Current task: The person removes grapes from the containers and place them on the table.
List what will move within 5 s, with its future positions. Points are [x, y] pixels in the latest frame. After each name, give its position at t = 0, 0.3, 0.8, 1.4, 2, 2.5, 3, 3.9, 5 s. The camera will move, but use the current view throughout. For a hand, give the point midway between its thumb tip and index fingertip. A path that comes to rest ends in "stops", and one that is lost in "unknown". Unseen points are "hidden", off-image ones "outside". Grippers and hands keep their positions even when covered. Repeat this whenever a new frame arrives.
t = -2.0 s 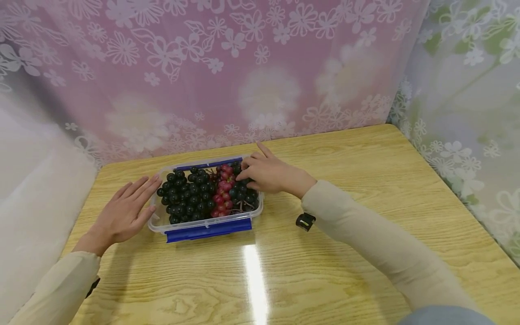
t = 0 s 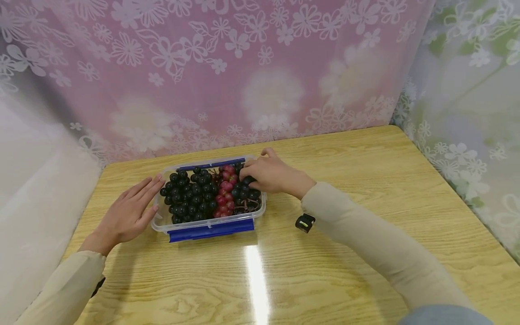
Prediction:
small blue-black grape bunch: [245, 188] [245, 187] [244, 185] [241, 179] [250, 170] [272, 172] [280, 184] [281, 196] [282, 196]
right hand: [250, 185] [249, 184] [247, 177] [246, 169] [258, 157] [280, 159] [288, 174] [284, 192] [284, 181]

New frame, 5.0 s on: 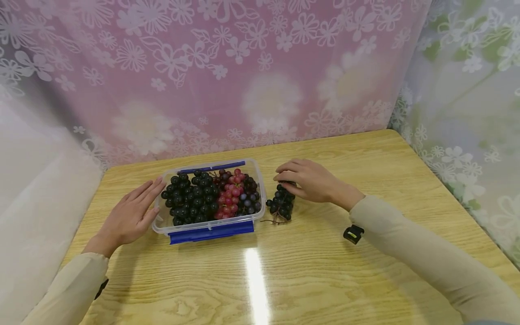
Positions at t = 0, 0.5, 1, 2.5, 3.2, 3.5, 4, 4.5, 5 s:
red grape bunch: [231, 194] [231, 194] [231, 194] [229, 198] [230, 199] [231, 196] [236, 184] [277, 174] [303, 188]
right hand: [284, 184] [268, 182] [251, 185] [235, 197] [238, 195] [239, 189] [248, 174] [288, 164] [314, 179]

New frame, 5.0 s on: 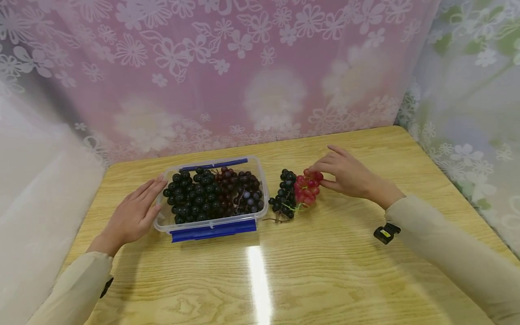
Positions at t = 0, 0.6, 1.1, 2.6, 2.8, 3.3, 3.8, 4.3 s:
right hand: [317, 178] [311, 183] [306, 181] [309, 179] [308, 176] [298, 171] [288, 169] [272, 170]

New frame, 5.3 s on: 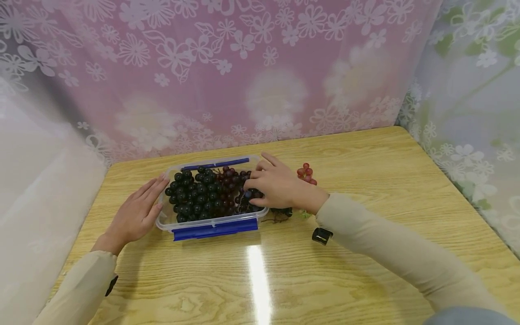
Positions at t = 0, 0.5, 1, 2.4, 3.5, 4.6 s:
dark purple grape bunch: [249, 191] [247, 192] [247, 191] [250, 191] [257, 162] [324, 149]
right hand: [253, 196] [252, 199] [252, 199] [254, 185] [264, 153] [334, 142]

